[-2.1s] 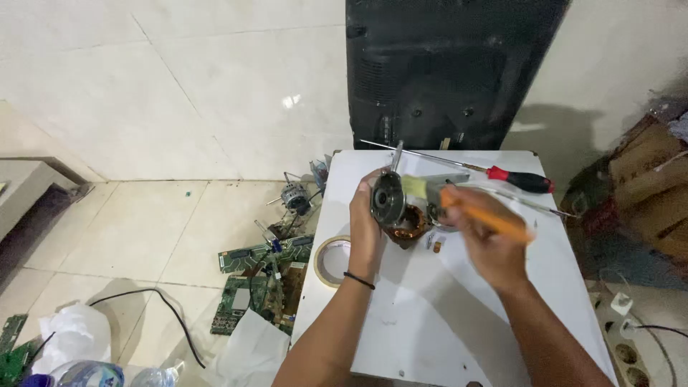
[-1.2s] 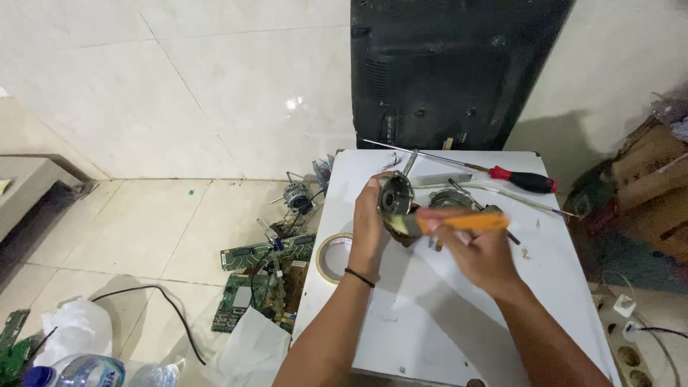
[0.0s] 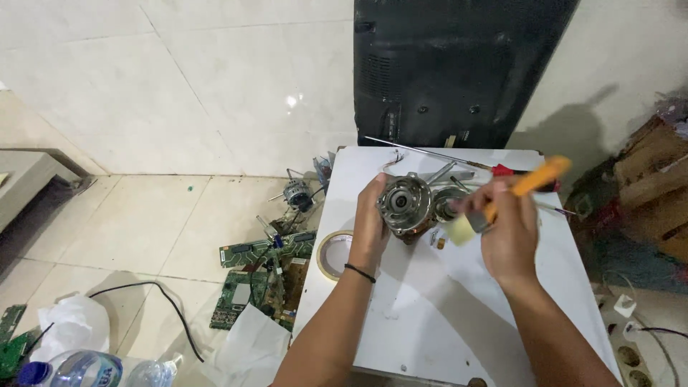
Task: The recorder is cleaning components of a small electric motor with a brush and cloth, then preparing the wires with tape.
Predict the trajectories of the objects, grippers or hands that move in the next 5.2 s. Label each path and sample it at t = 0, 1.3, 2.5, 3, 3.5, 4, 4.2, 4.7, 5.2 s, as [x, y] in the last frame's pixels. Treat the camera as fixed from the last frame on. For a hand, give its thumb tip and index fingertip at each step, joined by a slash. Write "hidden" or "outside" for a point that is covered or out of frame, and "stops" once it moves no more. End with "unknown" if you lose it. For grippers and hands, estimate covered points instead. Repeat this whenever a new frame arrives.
round metal motor end cover with rod: [404, 202] [427, 204] [414, 192] [417, 195] [413, 201] [390, 198] [391, 198] [415, 207] [415, 209]
orange-handled paintbrush: [503, 201] [490, 218] [482, 217] [489, 214] [484, 215] [503, 214] [512, 204] [453, 231] [497, 219]
left hand: [378, 176]/[395, 183] [431, 207]/[424, 184] [414, 192]/[402, 165] [418, 196]/[404, 165] [397, 185]/[415, 169] [354, 177]/[398, 169] [360, 177]/[401, 167] [394, 186]/[421, 181] [397, 189]/[423, 182]
right hand: [502, 185]/[488, 193] [454, 198]/[459, 192] [440, 207]/[444, 211] [446, 203]/[445, 206] [439, 208]/[438, 214] [499, 186]/[461, 196] [522, 183]/[477, 182] [427, 215]/[436, 194] [458, 203]/[465, 199]

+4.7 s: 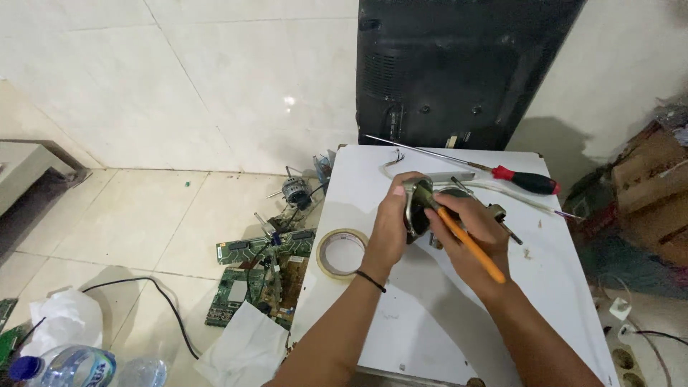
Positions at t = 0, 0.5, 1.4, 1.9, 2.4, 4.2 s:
round metal motor end cover with rod: [417, 206] [419, 208] [424, 211] [407, 209] [406, 208] [388, 201]
orange-handled paintbrush: [456, 231] [500, 220] [476, 235] [528, 201] [513, 205] hidden
left hand: [398, 185]/[424, 180] [401, 187]/[427, 181] [406, 191]/[429, 184] [376, 181]/[421, 182] [377, 180]/[420, 181] [370, 178]/[396, 172]
right hand: [429, 214]/[439, 194] [461, 203]/[467, 199] [442, 210]/[455, 202] [511, 186]/[508, 195] [493, 193]/[488, 195] unknown

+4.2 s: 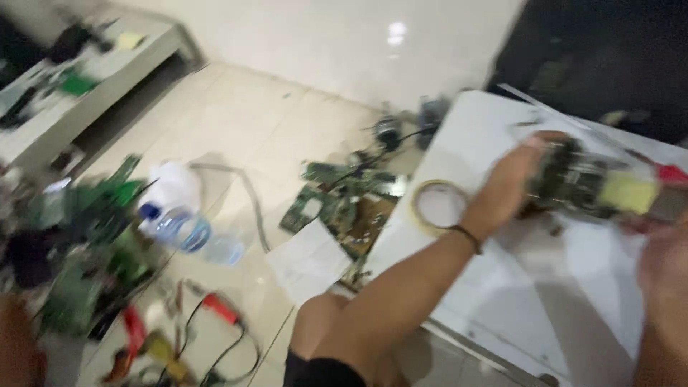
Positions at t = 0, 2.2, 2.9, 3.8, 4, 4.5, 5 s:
round metal motor end cover with rod: [554, 174] [566, 200] [527, 246] [540, 259] [541, 250] [597, 214] [595, 172]
white tissue cloth: [307, 261] [307, 261] [315, 219] [652, 205] [674, 210] [668, 200] [641, 195]
left hand: [537, 140]/[568, 145] [334, 186]/[325, 175] [301, 206]/[301, 205] [609, 202]/[610, 178] [542, 285]/[557, 206] [585, 261]/[607, 169] [565, 134]/[601, 131]

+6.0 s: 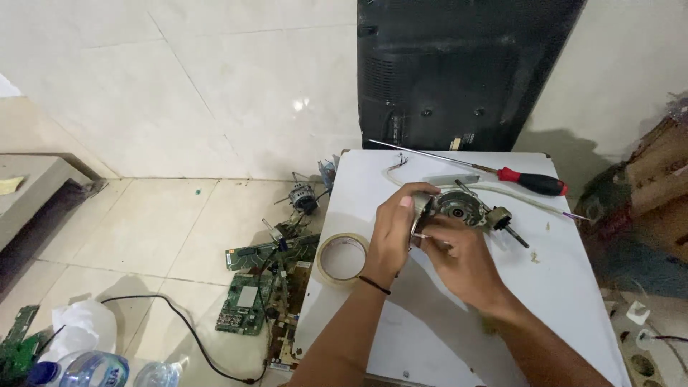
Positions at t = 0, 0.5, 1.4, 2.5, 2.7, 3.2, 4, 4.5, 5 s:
round metal motor end cover with rod: [420, 214] [416, 218] [411, 214] [397, 218] [401, 218] [411, 219] [411, 219] [411, 216] [400, 216]
white tissue cloth: [420, 235] hidden hidden [435, 224] [413, 229] hidden hidden [415, 233] [428, 219]
left hand: [405, 194]/[434, 192] [403, 192]/[435, 195] [399, 189]/[430, 196] [371, 198]/[411, 184] [376, 201]/[415, 186] [399, 204]/[428, 197] [396, 200]/[427, 195] [392, 196]/[424, 196] [372, 189]/[416, 190]
right hand: [420, 243]/[413, 237] [425, 252]/[413, 242] [423, 247]/[411, 235] [427, 229]/[425, 209] [422, 237]/[416, 212] [419, 249]/[411, 239] [423, 246]/[415, 239] [416, 236]/[428, 239] [442, 213]/[434, 200]

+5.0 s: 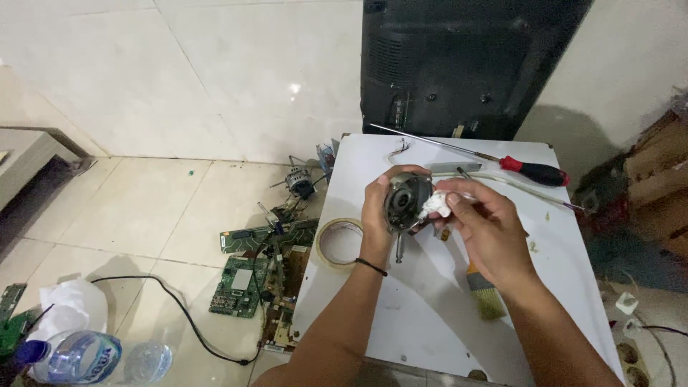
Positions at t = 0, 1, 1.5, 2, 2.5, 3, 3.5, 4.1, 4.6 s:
round metal motor end cover with rod: [406, 200] [409, 199] [414, 203] [421, 204] [414, 203] [420, 204] [424, 205] [411, 204] [409, 201]
white tissue cloth: [435, 204] hidden hidden hidden [428, 203] hidden hidden [425, 201] [410, 218]
left hand: [378, 172]/[423, 174] [390, 185]/[422, 171] [399, 190]/[425, 175] [409, 194]/[432, 180] [389, 178]/[425, 174] [406, 185]/[432, 182] [412, 188]/[434, 186] [391, 179]/[423, 179] [390, 177]/[421, 180]
right hand: [450, 198]/[441, 185] [420, 229]/[409, 215] [414, 228]/[409, 220] [416, 229]/[412, 230] [442, 211]/[436, 198] [432, 228]/[427, 223] [424, 241]/[420, 238] [429, 213]/[428, 202] [417, 222]/[411, 215]

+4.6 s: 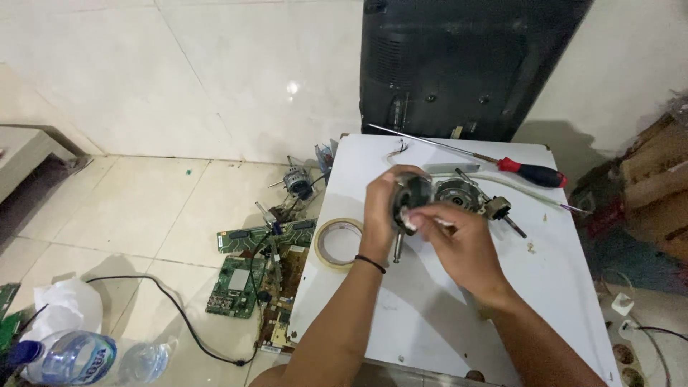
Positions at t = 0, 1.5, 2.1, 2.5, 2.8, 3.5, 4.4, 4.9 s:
round metal motor end cover with rod: [410, 201] [428, 209] [410, 205] [420, 209] [422, 206] [408, 202] [430, 205] [417, 206]
white tissue cloth: [411, 218] hidden [423, 196] [434, 217] [441, 231] [445, 201] [440, 208] [438, 212]
left hand: [391, 176]/[422, 180] [418, 186]/[443, 189] [387, 175]/[425, 179] [407, 183]/[437, 182] [405, 189]/[431, 183] [382, 174]/[419, 174] [419, 186]/[439, 184] [396, 179]/[426, 180]
right hand: [418, 222]/[412, 215] [435, 216]/[434, 205] [430, 218]/[428, 203] [432, 216]/[431, 205] [420, 230]/[417, 220] [458, 196]/[452, 193] [435, 228]/[433, 223] [433, 215]/[432, 202]

